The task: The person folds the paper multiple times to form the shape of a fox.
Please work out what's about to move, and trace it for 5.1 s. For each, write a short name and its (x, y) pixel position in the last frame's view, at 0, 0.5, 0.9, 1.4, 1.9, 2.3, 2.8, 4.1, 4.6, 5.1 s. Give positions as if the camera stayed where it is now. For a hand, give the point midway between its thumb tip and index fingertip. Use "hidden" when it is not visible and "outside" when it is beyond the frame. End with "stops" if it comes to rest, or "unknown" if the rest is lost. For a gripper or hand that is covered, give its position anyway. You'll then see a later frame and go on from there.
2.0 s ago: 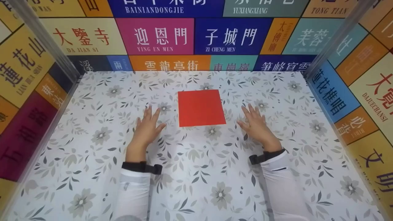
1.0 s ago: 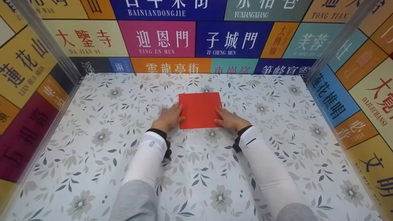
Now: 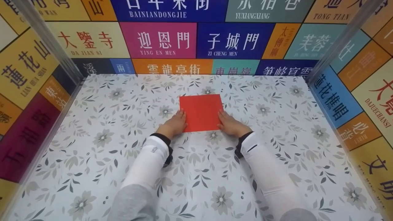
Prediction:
red origami paper: (201, 113) (203, 118) (205, 125) (207, 133) (208, 143) (209, 146) stops
left hand: (191, 115) (192, 121) (194, 128) (195, 137) (195, 147) (196, 151) (194, 145) (188, 134) (189, 134) unknown
right hand: (222, 115) (224, 121) (226, 128) (229, 137) (231, 147) (232, 151) (233, 151) unknown

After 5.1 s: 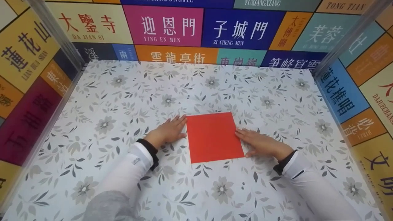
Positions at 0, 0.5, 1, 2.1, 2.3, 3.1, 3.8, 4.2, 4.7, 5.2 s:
red origami paper: (213, 138) (213, 138) (213, 139) (211, 138) (209, 138) (203, 131) (199, 129) stops
right hand: (244, 142) (241, 144) (240, 146) (238, 141) (237, 138) (220, 116) (208, 111) (205, 113) (203, 115) (203, 116)

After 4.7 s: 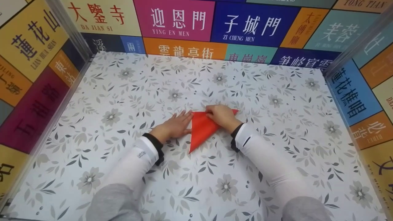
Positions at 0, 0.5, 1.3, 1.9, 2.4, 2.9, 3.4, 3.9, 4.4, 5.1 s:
right hand: (210, 111) (209, 112) (208, 110) (209, 124) unknown

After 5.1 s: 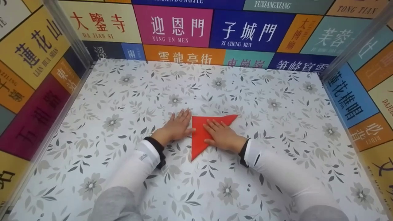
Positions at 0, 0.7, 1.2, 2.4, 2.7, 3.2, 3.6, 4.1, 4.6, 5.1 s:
left hand: (198, 119) (208, 131) (208, 132) (204, 139) (203, 143) (208, 134) (208, 138) unknown

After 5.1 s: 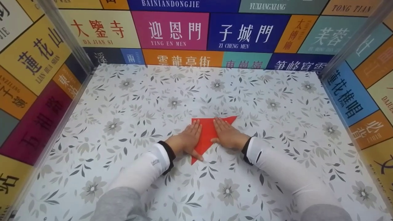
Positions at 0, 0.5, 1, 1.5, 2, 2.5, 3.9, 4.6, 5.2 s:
right hand: (215, 128) (223, 121) (231, 115) (243, 108) (245, 107) (237, 116) (236, 108) (234, 103) (233, 103)

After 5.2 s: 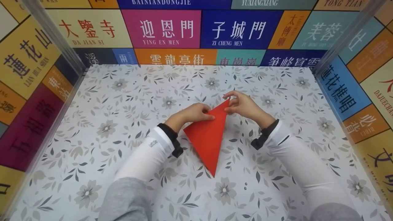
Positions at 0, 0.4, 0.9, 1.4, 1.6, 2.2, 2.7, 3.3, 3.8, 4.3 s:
red origami paper: (209, 134) (209, 135) (211, 130) (211, 111) (209, 107) (208, 109) (209, 113) (211, 113) (213, 114) (216, 115)
left hand: (215, 116) (216, 116) (217, 112) (206, 94) (201, 91) (197, 97) (198, 101) (199, 103) (190, 100) (174, 93)
right hand: (228, 101) (229, 103) (229, 97) (238, 100) (242, 99) (243, 106) (243, 108) (245, 106) (246, 106) (248, 107)

